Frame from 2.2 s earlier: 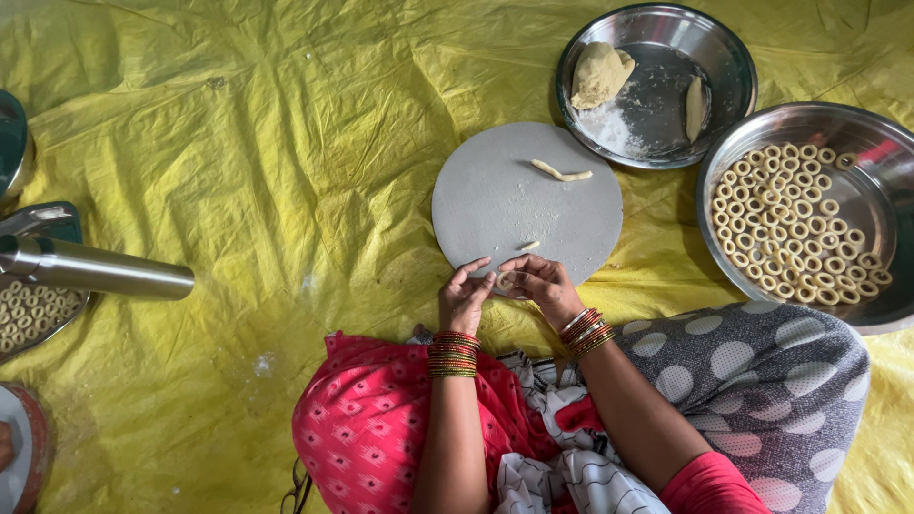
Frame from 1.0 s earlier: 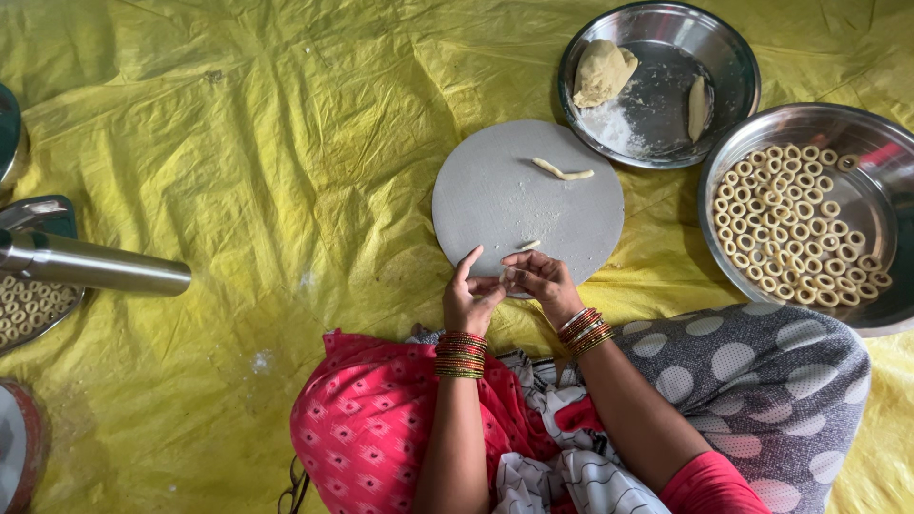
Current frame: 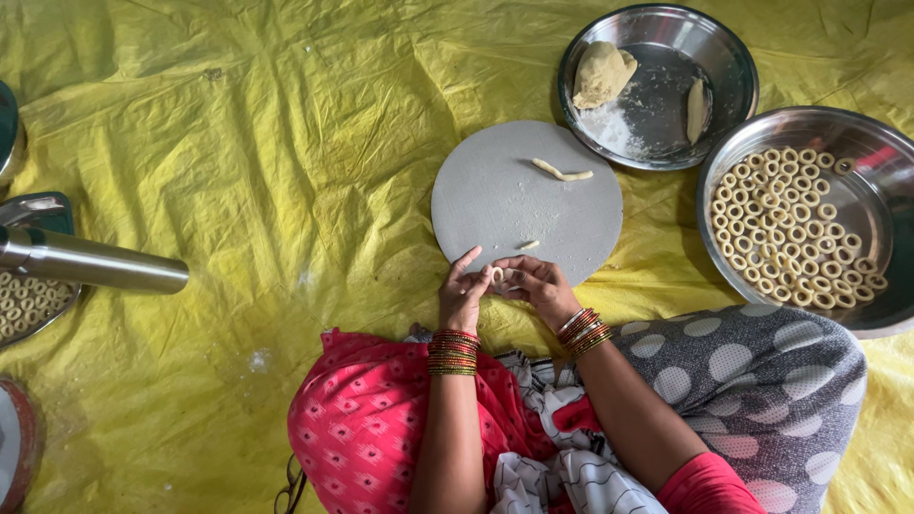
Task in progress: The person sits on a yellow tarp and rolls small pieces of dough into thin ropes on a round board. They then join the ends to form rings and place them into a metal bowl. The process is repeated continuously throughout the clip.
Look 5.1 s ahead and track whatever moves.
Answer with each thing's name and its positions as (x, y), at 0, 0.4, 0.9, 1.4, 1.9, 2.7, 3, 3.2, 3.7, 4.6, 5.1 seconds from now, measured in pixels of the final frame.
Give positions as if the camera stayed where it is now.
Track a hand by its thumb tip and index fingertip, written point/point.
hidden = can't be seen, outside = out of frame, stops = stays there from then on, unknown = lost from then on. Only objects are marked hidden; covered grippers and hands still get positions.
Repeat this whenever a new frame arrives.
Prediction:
small dough ring: (497, 276) (499, 270) (499, 272) (510, 264) (839, 176) hidden hidden hidden hidden hidden hidden
thin dough rope: (561, 176) (561, 176) (561, 176) (561, 176) (561, 176) (561, 176) (561, 176) (561, 176) (561, 176) (563, 202) (551, 234)
left hand: (490, 267)/(478, 249) (497, 274)/(476, 248) (489, 267)/(478, 252) (488, 263)/(479, 253) (510, 281)/(503, 263) (504, 273)/(503, 262) (504, 275)/(500, 261) (503, 278)/(495, 260) (523, 289)/(513, 271) (507, 266)/(495, 252) (393, 261)/(376, 233)
right hand: (512, 271)/(499, 265) (514, 271)/(505, 263) (514, 272)/(502, 264) (523, 265)/(517, 258) (851, 196)/(855, 177) (913, 237)/(899, 230) outside/(905, 182) (761, 163)/(758, 148) (537, 242)/(528, 232) (562, 237)/(556, 205) (494, 217)/(540, 179)

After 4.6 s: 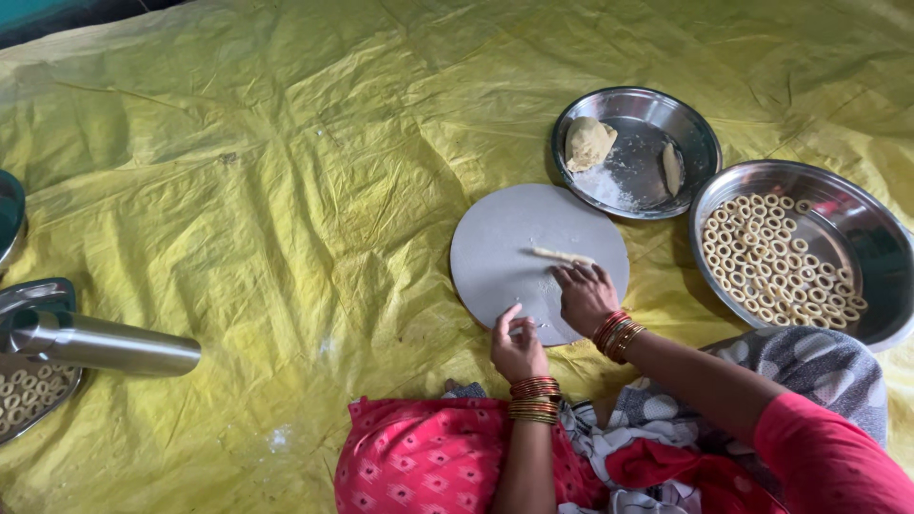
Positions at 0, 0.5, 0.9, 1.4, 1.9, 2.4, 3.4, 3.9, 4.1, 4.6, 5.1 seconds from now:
thin dough rope: (564, 257) (558, 286) (565, 263) (548, 298) (542, 303) (544, 284) (555, 234) (545, 259) (552, 235) (556, 251) (551, 272)
left hand: (527, 318)/(515, 305) (462, 309)/(443, 285) (437, 293)/(427, 279) (441, 282)/(434, 272) (442, 281)/(433, 271) (441, 285)/(432, 276) (445, 288)/(440, 282) (445, 294)/(440, 289) stops
right hand: (567, 288)/(558, 261) (506, 274)/(543, 238) (513, 240)/(551, 207) (484, 311)/(516, 266) (470, 323)/(505, 275) (475, 272)/(512, 233) (554, 247)/(584, 211) (527, 294)/(568, 253) (537, 254)/(579, 220) (541, 282)/(587, 246) (532, 315)/(577, 275)

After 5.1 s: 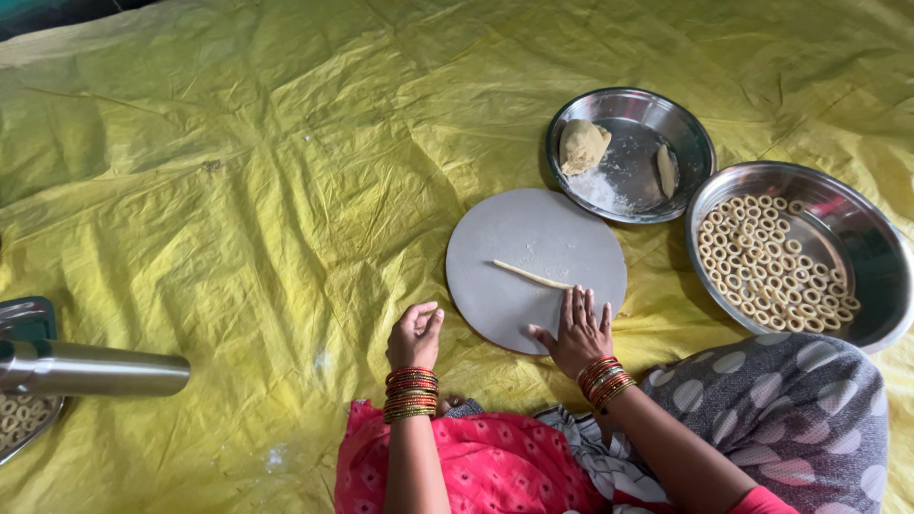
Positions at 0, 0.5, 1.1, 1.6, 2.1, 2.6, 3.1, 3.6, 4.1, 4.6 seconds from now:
thin dough rope: (544, 280) (548, 256) (548, 259) (545, 254) (539, 276) (534, 274) (529, 277) (536, 257) (538, 249) (529, 253)
left hand: (439, 311)/(433, 305) (441, 313)/(435, 310) (445, 311)/(439, 307) (448, 309)/(441, 305) (452, 308)/(444, 304) stops
right hand: (527, 325)/(569, 282) (517, 261)/(559, 229) (519, 270)/(560, 236) (514, 266)/(552, 232) (485, 293)/(520, 251) (477, 299)/(510, 254) (471, 314)/(498, 265) (455, 262)/(484, 225) (460, 259)/(483, 219) (451, 262)/(473, 222)

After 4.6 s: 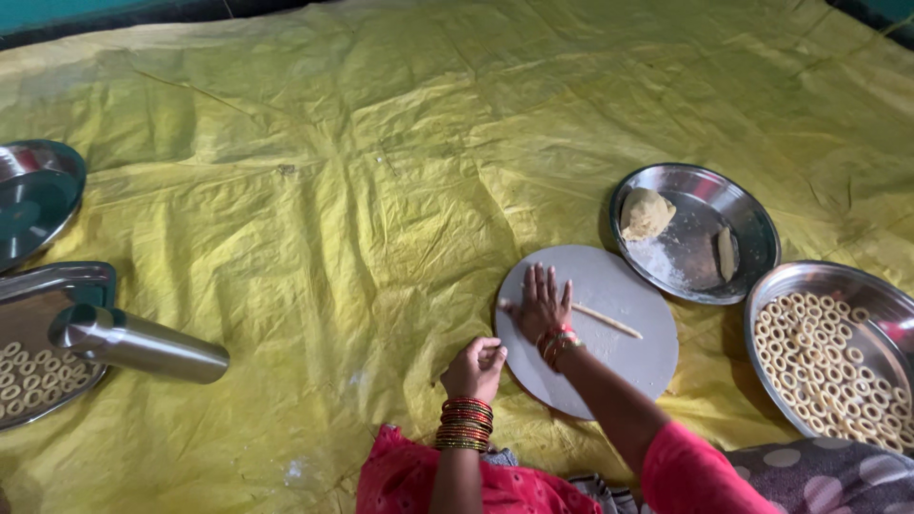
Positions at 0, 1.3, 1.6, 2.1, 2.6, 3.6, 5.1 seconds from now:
thin dough rope: (583, 310) (584, 327) (570, 348) (578, 362) (583, 361) (600, 356) (623, 335)
left hand: (503, 349)/(496, 343) (496, 349)/(489, 344) (496, 349)/(489, 346) (495, 351)/(486, 346) (491, 351)/(483, 347) (486, 356)/(476, 351) (486, 364)/(476, 358)
right hand: (502, 303)/(531, 268) (534, 319)/(574, 286) (521, 372)/(556, 326) (541, 390)/(580, 349) (546, 392)/(593, 351) (584, 380)/(627, 349) (618, 359)/(670, 333)

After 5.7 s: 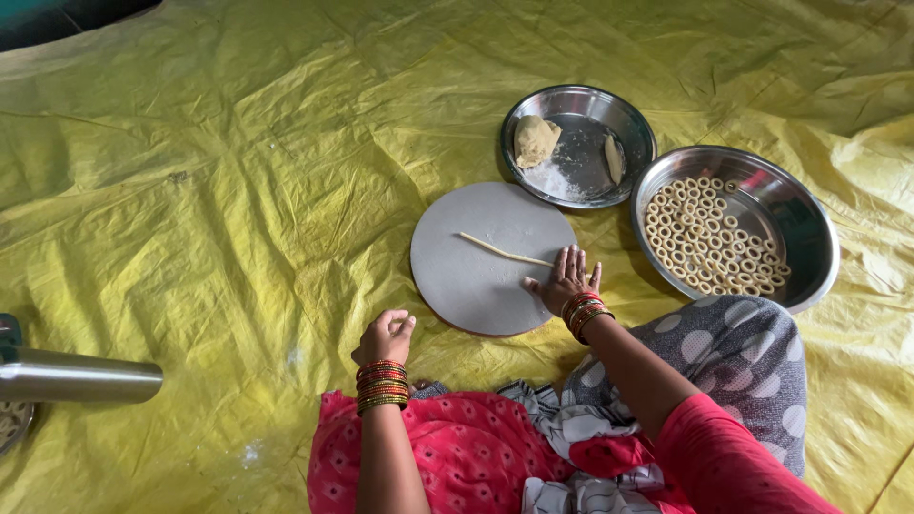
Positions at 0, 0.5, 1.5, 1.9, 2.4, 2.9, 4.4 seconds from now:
thin dough rope: (526, 258) (527, 260) (523, 266) (530, 257) (525, 254) (519, 263) (510, 278)
left hand: (412, 317)/(405, 316) (442, 306)/(432, 300) (462, 297)/(465, 291) (462, 294)/(465, 288) (460, 293)/(463, 286) (458, 293)/(462, 284) (427, 305)/(421, 294)
right hand: (521, 280)/(564, 247) (527, 280)/(568, 248) (495, 301)/(530, 259) (489, 271)/(522, 233) (476, 257)/(505, 219) (457, 264)/(486, 226) (448, 253)/(449, 231)

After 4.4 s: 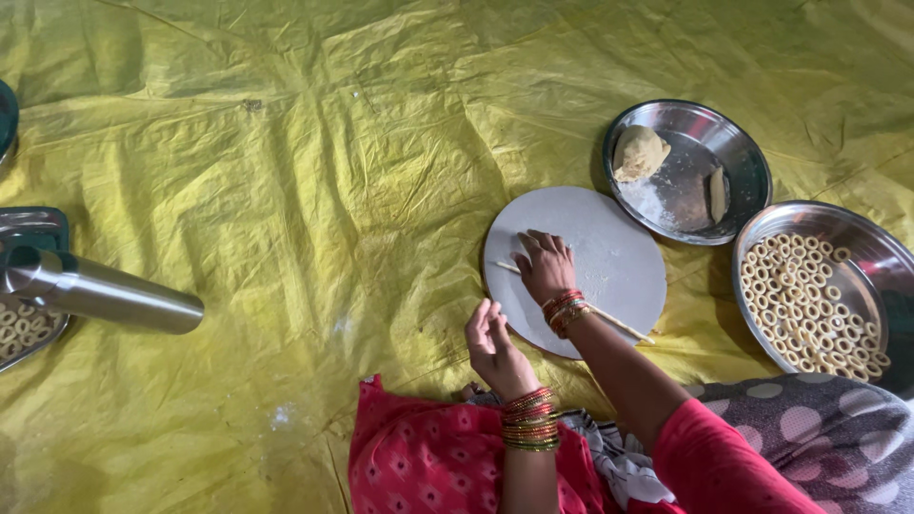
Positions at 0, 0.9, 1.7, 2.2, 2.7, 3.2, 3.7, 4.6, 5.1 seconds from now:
thin dough rope: (576, 300) (584, 315) (576, 326) stops
left hand: (493, 314)/(487, 299) (533, 327)/(530, 319) (541, 349)/(533, 331) (510, 330)/(497, 317) (527, 335)/(522, 305) (523, 337)/(521, 305) (514, 344)/(497, 318) (518, 344)/(500, 327) (529, 351)/(506, 328)
right hand: (514, 257)/(520, 234) (566, 350)/(551, 332) (536, 352)/(529, 327) (533, 340)/(531, 330) (535, 343)/(532, 330) (535, 346)/(532, 333) (536, 351)/(534, 332) (560, 315)/(562, 285) (553, 326)/(549, 300)

